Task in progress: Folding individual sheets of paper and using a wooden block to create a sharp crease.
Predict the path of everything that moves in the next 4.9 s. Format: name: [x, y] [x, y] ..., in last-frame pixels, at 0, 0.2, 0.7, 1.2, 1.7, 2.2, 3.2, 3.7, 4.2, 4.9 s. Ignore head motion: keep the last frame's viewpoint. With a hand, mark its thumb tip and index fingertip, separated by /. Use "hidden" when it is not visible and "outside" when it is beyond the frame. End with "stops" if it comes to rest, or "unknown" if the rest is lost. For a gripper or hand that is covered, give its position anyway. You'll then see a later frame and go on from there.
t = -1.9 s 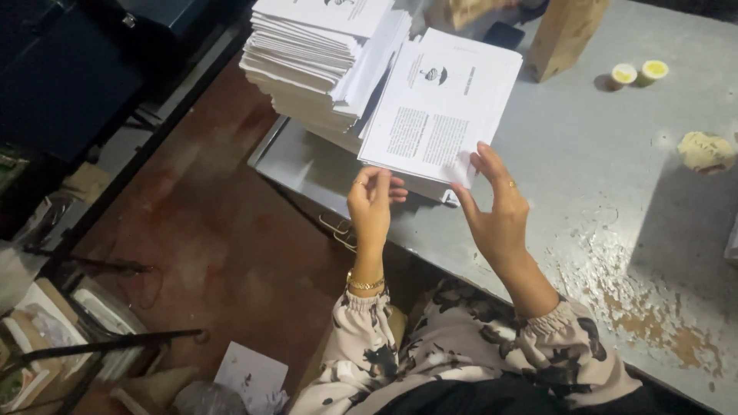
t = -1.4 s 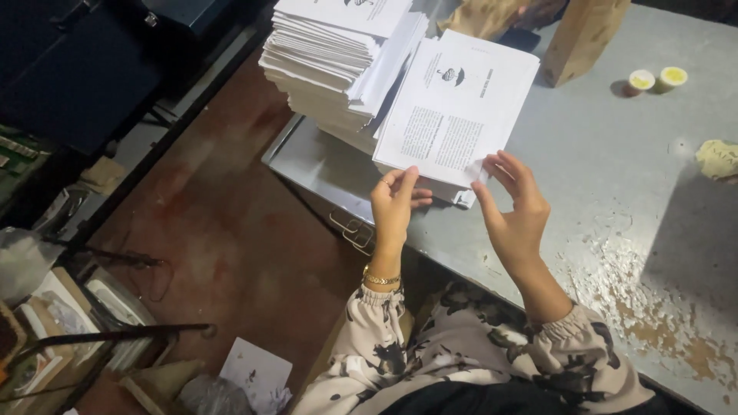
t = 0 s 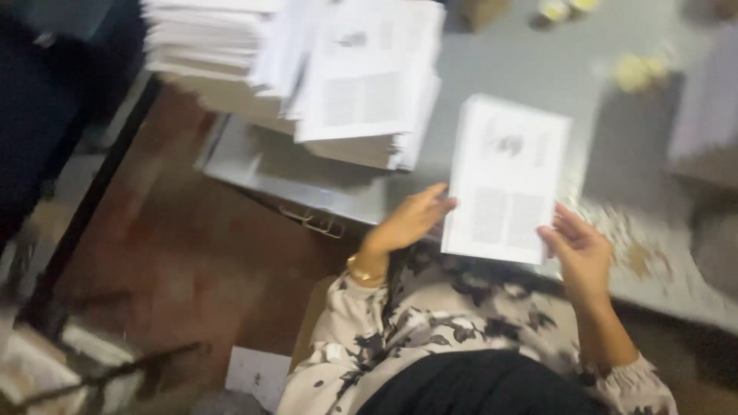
folded printed paper sheets: [505, 179] [516, 229] [526, 227] [534, 228] [569, 233] [572, 234] [575, 235] [534, 228] [581, 234] [581, 204]
left hand: [453, 201]/[444, 184] [484, 232]/[477, 223] [482, 231]/[485, 237] [499, 241]/[497, 241] [497, 229]/[493, 226] [546, 253]/[570, 234] [570, 253]/[579, 201] [556, 244]/[580, 192] [582, 242]/[586, 201] [590, 283]/[576, 236]
right hand: [542, 229]/[557, 204] [536, 281]/[557, 255] [525, 293]/[539, 262] [523, 305]/[553, 251] [621, 287]/[616, 281] [644, 290]/[642, 278] [555, 270]/[557, 279] [561, 271]/[578, 253] [599, 281]/[615, 279] [597, 274]/[583, 259]

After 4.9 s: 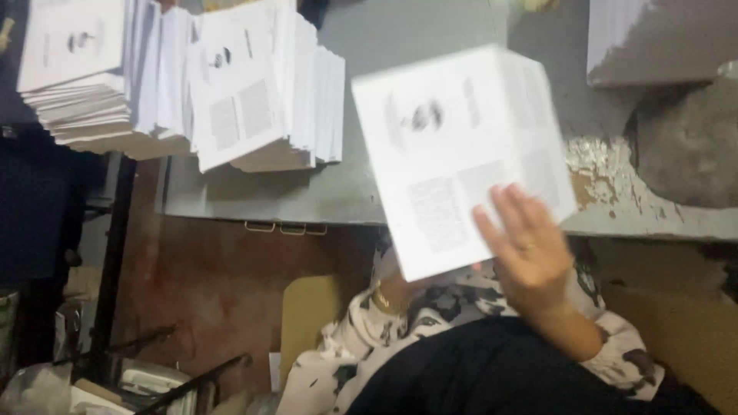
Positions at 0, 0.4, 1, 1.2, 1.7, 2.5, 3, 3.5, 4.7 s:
folded printed paper sheets: [464, 159] [471, 184] [476, 180] [476, 180] [476, 182] [514, 184] [472, 189] [467, 194] [466, 220]
left hand: [490, 234]/[481, 188] [459, 218]/[447, 214] [461, 230]/[452, 237] [461, 232]/[452, 236] [458, 231]/[451, 239] [517, 240]/[521, 216] [473, 192]/[471, 173] [421, 231]/[417, 240] [428, 246]/[421, 230]
right hand: [492, 223]/[473, 214] [472, 241]/[459, 207] [470, 194]/[461, 174] [472, 155]/[468, 136] [471, 241]/[461, 213] [554, 224]/[553, 215] [504, 225]/[488, 202] [501, 238]/[480, 210] [500, 250]/[528, 211]

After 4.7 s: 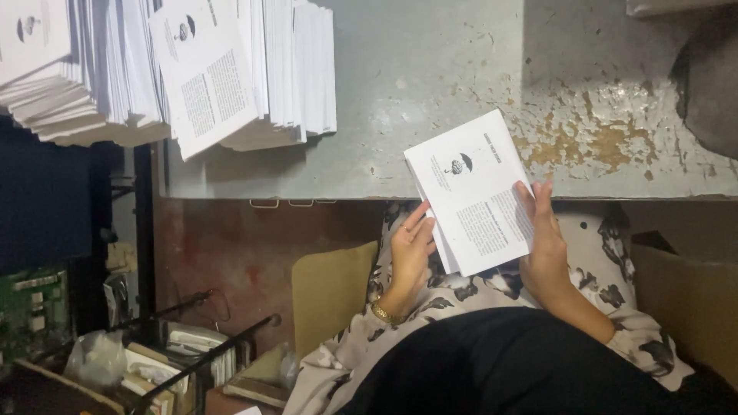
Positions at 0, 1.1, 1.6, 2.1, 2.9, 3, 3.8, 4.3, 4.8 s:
folded printed paper sheets: [473, 191] [488, 190] [485, 197] [475, 222] [448, 200] [448, 199] [461, 209] [459, 212] [457, 215]
left hand: [432, 220]/[426, 202] [436, 225]/[429, 217] [435, 228]/[427, 225] [435, 243]/[426, 237] [415, 221]/[414, 240] [415, 220]/[410, 242] [427, 232]/[426, 250] [429, 234]/[432, 243] [425, 233]/[427, 229]
right hand: [511, 224]/[543, 181] [547, 201]/[568, 182] [553, 216]/[576, 199] [560, 229]/[562, 217] [502, 233]/[517, 194] [482, 245]/[517, 190] [527, 216]/[539, 199] [531, 217]/[544, 205] [534, 224]/[546, 214]

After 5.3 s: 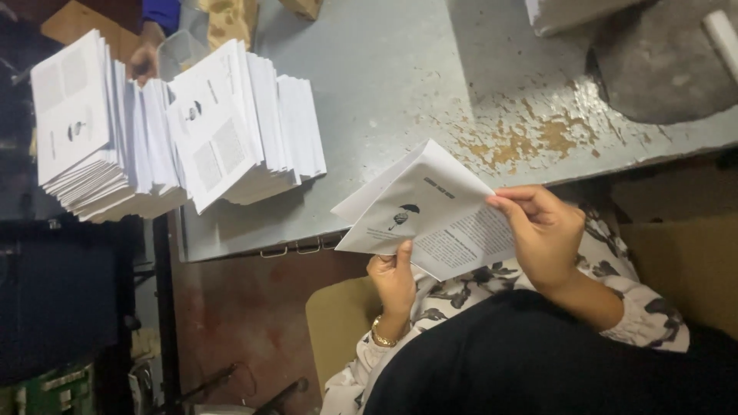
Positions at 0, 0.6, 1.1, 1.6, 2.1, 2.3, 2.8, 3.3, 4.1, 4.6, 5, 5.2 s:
folded printed paper sheets: [429, 213] [428, 214] [438, 199] [437, 137] [440, 137] stops
white cylindrical stick: [724, 44] [724, 44] [724, 44] [724, 44] [724, 44] [724, 44] [724, 44] [724, 44] [724, 44] [724, 44] [737, 40] [691, 47]
left hand: [409, 242]/[412, 250] [409, 242]/[413, 242] [411, 230]/[409, 244] [410, 154]/[412, 160] [415, 157]/[415, 152] [415, 155]/[412, 145] [420, 154]/[383, 128] [440, 158]/[442, 141] [459, 149]/[477, 123] [465, 154]/[475, 131] [460, 158]/[484, 124] [455, 156]/[478, 124]
right hand: [492, 195]/[495, 192] [493, 196]/[496, 196] [495, 180]/[496, 181] [480, 123]/[480, 118] [480, 122]/[480, 117] [480, 125]/[479, 118] [477, 122]/[483, 119] [483, 122]/[488, 122] [485, 121]/[492, 122] [481, 127]/[493, 110] [735, 48]/[732, 44] [733, 44]/[717, 56]

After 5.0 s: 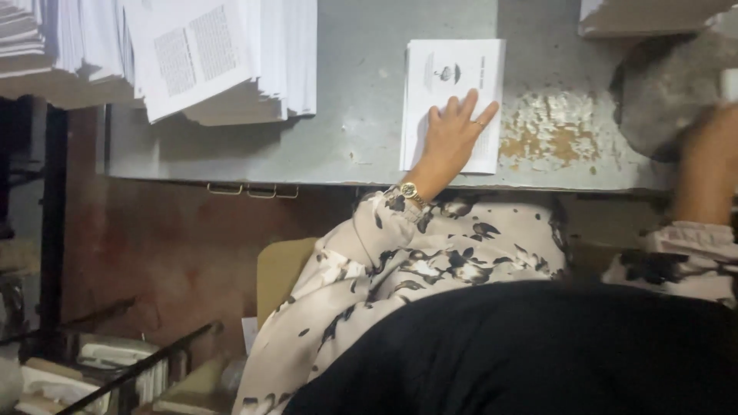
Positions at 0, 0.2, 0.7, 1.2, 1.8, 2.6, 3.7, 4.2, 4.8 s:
white cylindrical stick: [730, 86] [704, 81] [503, 96] [509, 134] [505, 114] [505, 156] [659, 84] [631, 88] [631, 88]
wooden block: hidden hidden hidden hidden hidden hidden outside outside [560, 98]
left hand: [457, 132]/[492, 102] [453, 128]/[488, 101] [451, 120]/[481, 78] [451, 125]/[475, 81] [481, 127]/[469, 80] [486, 135]/[460, 80] [489, 137]/[470, 81] [485, 147]/[467, 97] [483, 138]/[461, 82]
right hand: [706, 94]/[705, 89] [714, 90]/[697, 97] [510, 101]/[499, 97] [513, 145]/[501, 137] [509, 123]/[498, 105] [499, 169]/[483, 162] [646, 87]/[640, 65] outside [564, 119]/[553, 90]

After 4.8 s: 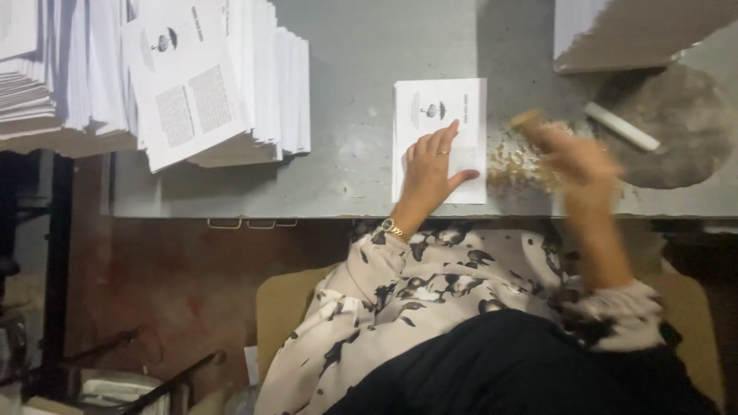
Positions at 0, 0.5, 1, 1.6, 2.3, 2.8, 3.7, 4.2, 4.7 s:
folded printed paper sheets: [439, 142] [438, 138] [440, 136] [430, 196] [459, 194] [461, 97] [487, 55] stops
folded printed paper sheets: [184, 78] [184, 78] [184, 78] [184, 78] [184, 78] [184, 78] [163, 100] [407, 201] [419, 206]
wooden block: [551, 138] [508, 66] [530, 183] [580, 154] stops
left hand: [479, 176]/[456, 123] [482, 181]/[448, 117] [454, 151]/[451, 119] [430, 195]/[424, 180] [425, 211]/[426, 204] [389, 179]/[396, 147] [191, 160]/[186, 149] [430, 261]/[429, 259] [387, 234]/[385, 228]
right hand: [556, 158]/[544, 131] [513, 75]/[509, 56] [532, 189]/[523, 188] [466, 236]/[452, 215] [501, 254]/[479, 240] [491, 146]/[471, 138] [490, 192]/[471, 180] [439, 227]/[442, 226] [463, 232]/[476, 233]

